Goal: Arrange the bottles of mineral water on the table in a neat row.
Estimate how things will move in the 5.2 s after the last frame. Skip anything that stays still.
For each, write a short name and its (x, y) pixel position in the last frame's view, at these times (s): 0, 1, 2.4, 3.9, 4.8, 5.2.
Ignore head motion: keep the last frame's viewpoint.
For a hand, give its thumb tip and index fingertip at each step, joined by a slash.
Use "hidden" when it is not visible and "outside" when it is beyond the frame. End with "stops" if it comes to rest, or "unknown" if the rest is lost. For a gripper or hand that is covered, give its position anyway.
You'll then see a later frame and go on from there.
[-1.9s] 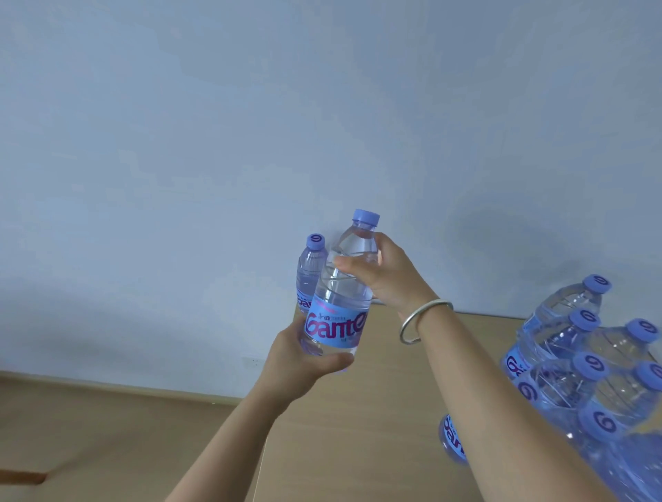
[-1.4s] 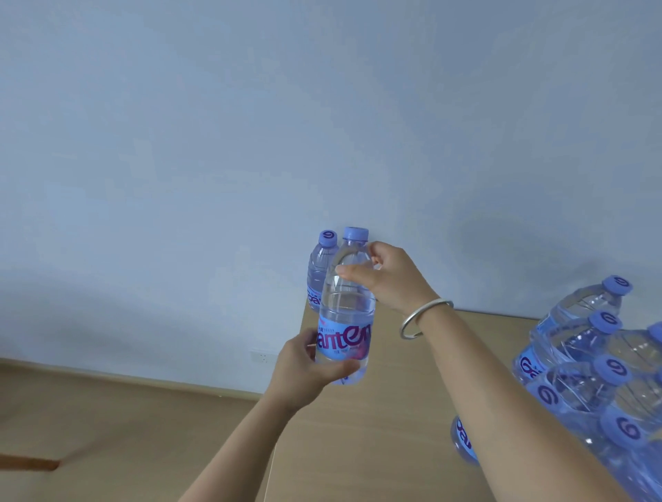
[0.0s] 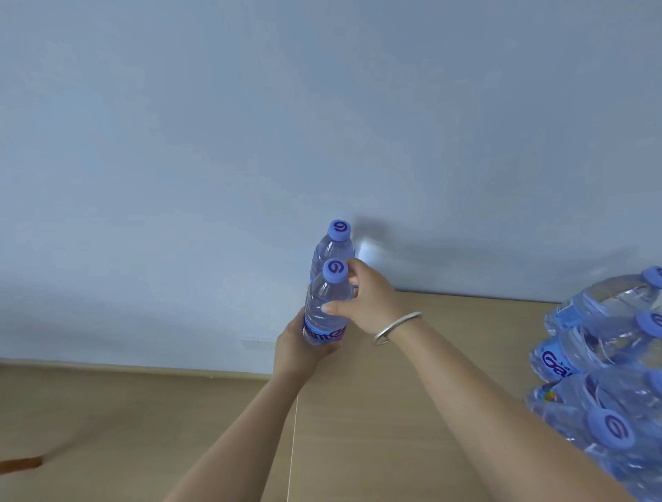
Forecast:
Ganten water bottle with blue cap: (571, 424) (549, 449) (366, 383) (328, 351) stops
left hand: (339, 345)/(325, 315) (458, 439)/(428, 378) (373, 481)/(354, 424) (340, 399)/(325, 364) outside/(546, 492) outside
right hand: (320, 303)/(329, 271) (536, 410)/(578, 376) (348, 400)/(364, 317) (306, 378)/(327, 329) outside outside

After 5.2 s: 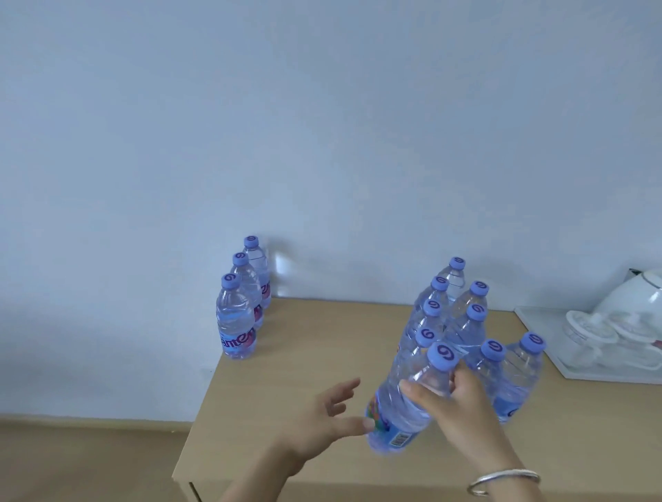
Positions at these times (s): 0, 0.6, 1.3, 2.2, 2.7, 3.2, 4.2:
Ganten water bottle with blue cap: (409, 401) (319, 312) (313, 274) (253, 286) (204, 334) (215, 359) (222, 344)
left hand: (375, 430)/(361, 376) (287, 439)/(327, 359) (341, 386)/(335, 300) (269, 385)/(292, 320) unknown
right hand: (401, 383)/(414, 370) (304, 236)/(316, 232) (287, 168)/(299, 178) (253, 189)/(236, 184) (209, 287)/(210, 287) (206, 332)/(213, 325) (212, 321)/(218, 310)

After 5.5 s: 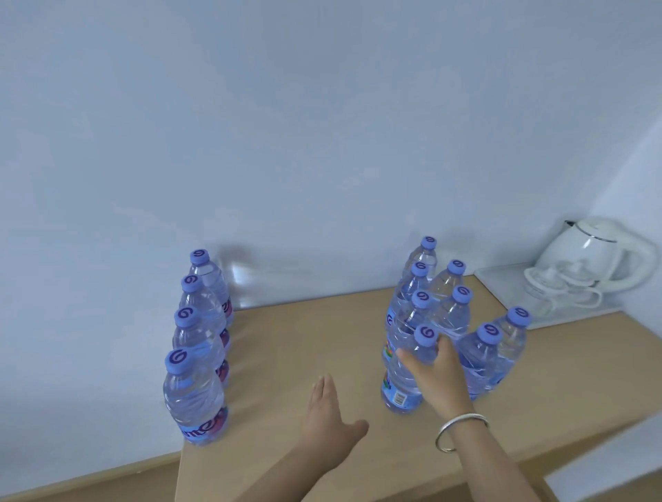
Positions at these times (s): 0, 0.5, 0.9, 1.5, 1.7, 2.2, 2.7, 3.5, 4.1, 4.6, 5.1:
Ganten water bottle with blue cap: (409, 371) (404, 368) (370, 353) (320, 341) (307, 335) (288, 335) (260, 318) (248, 292) (242, 279) stops
left hand: (362, 411)/(321, 366) (395, 428)/(352, 364) (337, 399)/(373, 376) (318, 427)/(342, 385) (322, 411)/(323, 379) (308, 405)/(307, 380) (278, 383)/(261, 356) (262, 342)/(261, 332) (257, 320)/(255, 308) (256, 315)/(253, 307) (322, 334)/(320, 332)
right hand: (397, 349)/(416, 336) (399, 331)/(408, 330) (387, 285)/(377, 285) (327, 286)/(314, 278) (304, 279)/(301, 282) (275, 292)/(298, 297) (243, 316)/(270, 299) (234, 299)/(249, 281) (231, 291)/(254, 268) (228, 290)/(254, 269) (365, 277)/(368, 270)

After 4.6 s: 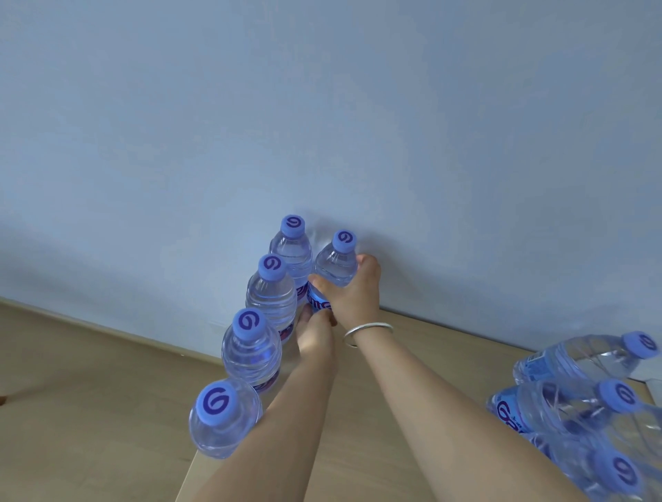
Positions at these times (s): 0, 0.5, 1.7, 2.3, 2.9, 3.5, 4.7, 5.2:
Ganten water bottle with blue cap: (584, 466) (584, 466) (484, 398) (462, 359) (367, 339) (321, 326) (322, 313) (322, 313)
left hand: (331, 319)/(330, 303) (405, 391)/(400, 376) (399, 446)/(430, 413) (414, 466)/(412, 383) (343, 409)/(346, 388) (342, 387)/(332, 362) (462, 474)/(458, 455) outside
right hand: (310, 276)/(350, 258) (525, 380)/(539, 373) (531, 340)/(534, 326) (491, 292)/(472, 256) (347, 321)/(374, 287) (299, 323)/(334, 293) (505, 413)/(531, 387) outside

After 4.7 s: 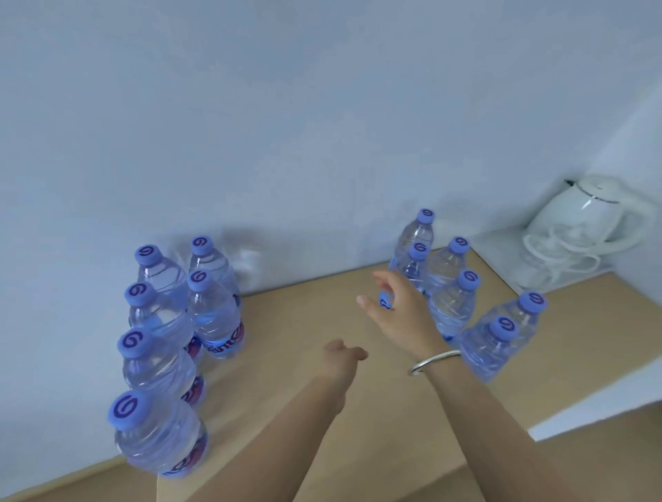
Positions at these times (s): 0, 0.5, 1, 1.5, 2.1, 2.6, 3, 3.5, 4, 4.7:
Ganten water bottle with blue cap: (483, 350) (477, 362) (429, 345) (337, 354) (268, 333) (231, 362) (219, 360) (219, 355) stops
left hand: (365, 357)/(357, 347) (422, 388)/(412, 372) (420, 409)/(394, 348) (334, 453)/(365, 406) (272, 414)/(281, 370) (257, 420)/(257, 404) (244, 420)/(240, 406) (252, 407)/(243, 392) (292, 397)/(282, 386) (451, 373)/(424, 343)
right hand: (358, 297)/(370, 273) (467, 326)/(488, 325) (446, 282)/(453, 312) (339, 287)/(318, 279) (257, 269)/(264, 258) (209, 357)/(211, 330) (204, 360)/(202, 328) (204, 362)/(195, 324) (381, 289)/(399, 257) (491, 318)/(516, 306)

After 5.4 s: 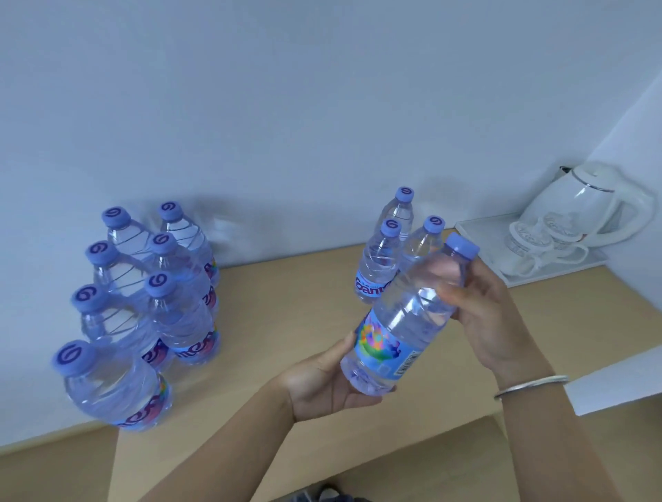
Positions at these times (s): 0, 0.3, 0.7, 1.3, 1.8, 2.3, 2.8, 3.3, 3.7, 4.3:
Ganten water bottle with blue cap: (408, 316) (339, 298) (270, 309) (231, 326) (193, 360) (170, 369) (177, 367) stops
Ganten water bottle with blue cap: (420, 290) (420, 290) (420, 290) (420, 290) (420, 290) (420, 290) (420, 290) (420, 290) (416, 292) (378, 294)
left hand: (369, 332)/(392, 356) (325, 362)/(314, 322) (260, 393)/(278, 348) (245, 413)/(235, 355) (226, 426)/(197, 387) (209, 430)/(207, 398) (214, 424)/(210, 395) (283, 402)/(274, 379) (356, 368)/(344, 341) (356, 367)/(326, 305)
right hand: (434, 288)/(426, 258) (342, 256)/(352, 245) (260, 273)/(272, 250) (193, 295)/(224, 286) (153, 365)/(186, 347) (150, 386)/(161, 361) (155, 388)/(167, 335) (296, 292)/(306, 276) (398, 276)/(434, 264) (388, 290)/(379, 252)

